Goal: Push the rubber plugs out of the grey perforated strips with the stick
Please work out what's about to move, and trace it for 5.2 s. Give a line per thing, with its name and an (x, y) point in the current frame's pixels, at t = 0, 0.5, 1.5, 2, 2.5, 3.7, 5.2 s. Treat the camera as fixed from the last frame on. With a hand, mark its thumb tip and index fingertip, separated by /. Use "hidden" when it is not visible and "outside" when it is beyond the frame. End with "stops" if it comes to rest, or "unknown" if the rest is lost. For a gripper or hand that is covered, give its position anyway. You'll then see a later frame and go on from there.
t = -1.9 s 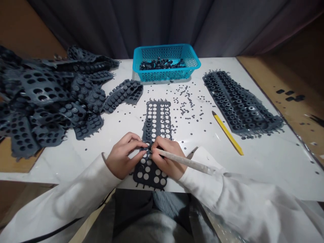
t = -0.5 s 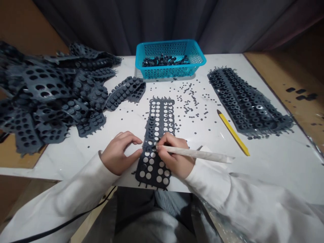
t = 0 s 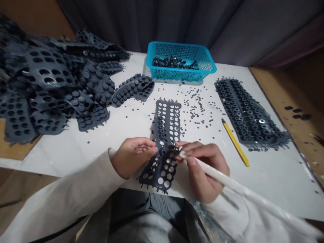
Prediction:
grey perforated rubber strip: (164, 145) (168, 139) stops
white stick with dark pointed tip: (238, 188) (213, 194) (206, 201) (210, 202) (209, 189) (195, 181) (192, 176)
left hand: (159, 148)/(157, 149) (166, 148)/(164, 145) (164, 148)/(165, 146) (163, 147)/(164, 144) (164, 146)/(164, 144) (164, 150)/(163, 153) (164, 149)/(164, 153)
right hand: (186, 155)/(185, 155) (181, 166)/(179, 161) (175, 161)/(169, 160) (175, 162)/(173, 162) (183, 164)/(184, 161) (176, 152)/(189, 157) (175, 151)/(186, 158)

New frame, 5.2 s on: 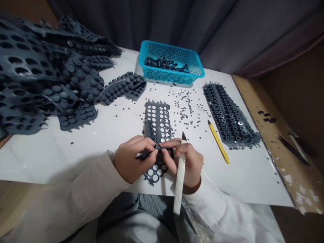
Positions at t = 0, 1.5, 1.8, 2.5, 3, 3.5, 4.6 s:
grey perforated rubber strip: (157, 140) (157, 142) (159, 142) (163, 150) (161, 147) (155, 142) (158, 134)
white stick with dark pointed tip: (180, 175) (203, 168) (225, 186) (233, 222) (222, 194) (216, 73) (190, 95)
small black rubber plug: (160, 148) (170, 139) (179, 145) (177, 163) (175, 145) hidden hidden
left hand: (155, 150)/(154, 154) (151, 143)/(143, 137) (153, 151)/(143, 139) (168, 168)/(167, 165) (155, 134)/(151, 146) (149, 114)/(144, 110) (158, 110)/(158, 109)
right hand: (164, 151)/(175, 158) (173, 140)/(186, 141) (180, 151)/(200, 148) (176, 171)/(211, 169) (172, 153)/(202, 148) (198, 63)/(214, 62) (193, 95)/(190, 93)

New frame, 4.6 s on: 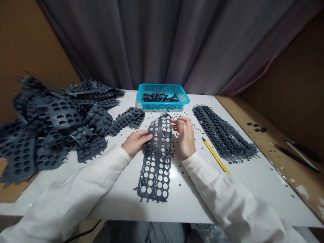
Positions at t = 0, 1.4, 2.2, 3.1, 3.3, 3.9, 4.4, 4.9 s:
grey perforated rubber strip: (157, 157) (155, 163) (156, 165) stops
white stick with dark pointed tip: (177, 122) (189, 151) (183, 154) (183, 161) (183, 161) (184, 158) (188, 155) (184, 156)
left hand: (155, 136)/(155, 135) (156, 141)/(154, 135) (157, 143)/(156, 138) (156, 141)/(153, 143) (154, 143)/(151, 134) (152, 140)/(153, 134) (153, 141)/(153, 138) (154, 143)/(154, 142)
right hand: (179, 122)/(177, 120) (163, 141)/(159, 139) (162, 142)/(156, 140) (160, 144)/(155, 140) (161, 144)/(156, 140) (162, 144)/(156, 142) stops

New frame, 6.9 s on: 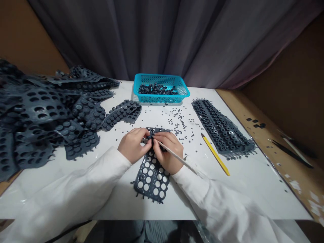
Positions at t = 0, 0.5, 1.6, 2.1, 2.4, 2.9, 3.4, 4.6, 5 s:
grey perforated rubber strip: (153, 163) (153, 163) (160, 161) (176, 173) (162, 155) (161, 153) stops
white stick with dark pointed tip: (178, 158) (177, 155) (206, 153) (290, 163) (186, 127) (172, 121) (172, 121) (175, 122) (174, 122)
left hand: (149, 139)/(149, 137) (149, 139)/(149, 142) (155, 142)/(156, 138) (170, 167)/(160, 132) (150, 138)/(148, 123) (148, 136)/(152, 133) stops
right hand: (156, 142)/(152, 140) (156, 141)/(152, 140) (166, 141)/(161, 141) (191, 155)/(185, 157) (167, 132)/(165, 133) (156, 124)/(156, 134) stops

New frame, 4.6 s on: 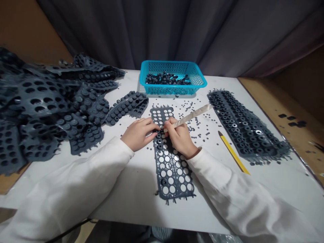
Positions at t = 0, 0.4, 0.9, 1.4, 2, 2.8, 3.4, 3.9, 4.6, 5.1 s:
white stick with dark pointed tip: (188, 117) (188, 118) (183, 117) (180, 118) (181, 124) stops
left hand: (157, 133)/(160, 130) (157, 133)/(159, 131) (157, 132)/(159, 132) (157, 130)/(159, 132) (158, 130)/(159, 132) (156, 127)/(158, 129) (156, 134)/(160, 129) (155, 129)/(156, 129) (155, 126)/(155, 127) (155, 121)/(154, 121)

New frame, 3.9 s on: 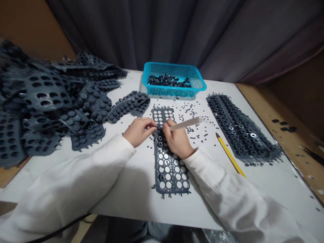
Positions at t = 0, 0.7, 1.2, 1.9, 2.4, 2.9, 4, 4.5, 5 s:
white stick with dark pointed tip: (182, 125) (183, 124) (183, 124) (188, 149) (191, 149) (198, 139) (305, 131) (220, 113) (187, 124)
small black rubber plug: hidden hidden hidden (160, 126) (160, 126) (165, 120) hidden hidden hidden
left hand: (156, 128)/(156, 129) (156, 126)/(155, 127) (156, 121)/(155, 121) (159, 123)/(160, 132) (159, 125)/(159, 135) (159, 125)/(158, 131) (161, 140)/(164, 134) (154, 138)/(161, 132) (158, 136)/(160, 134)
right hand: (165, 124)/(169, 132) (165, 124)/(168, 132) (165, 124)/(169, 132) (161, 131)/(175, 127) (160, 130)/(178, 125) (166, 123)/(185, 116) (317, 126)/outside (197, 107)/(187, 116) (171, 124)/(170, 134)

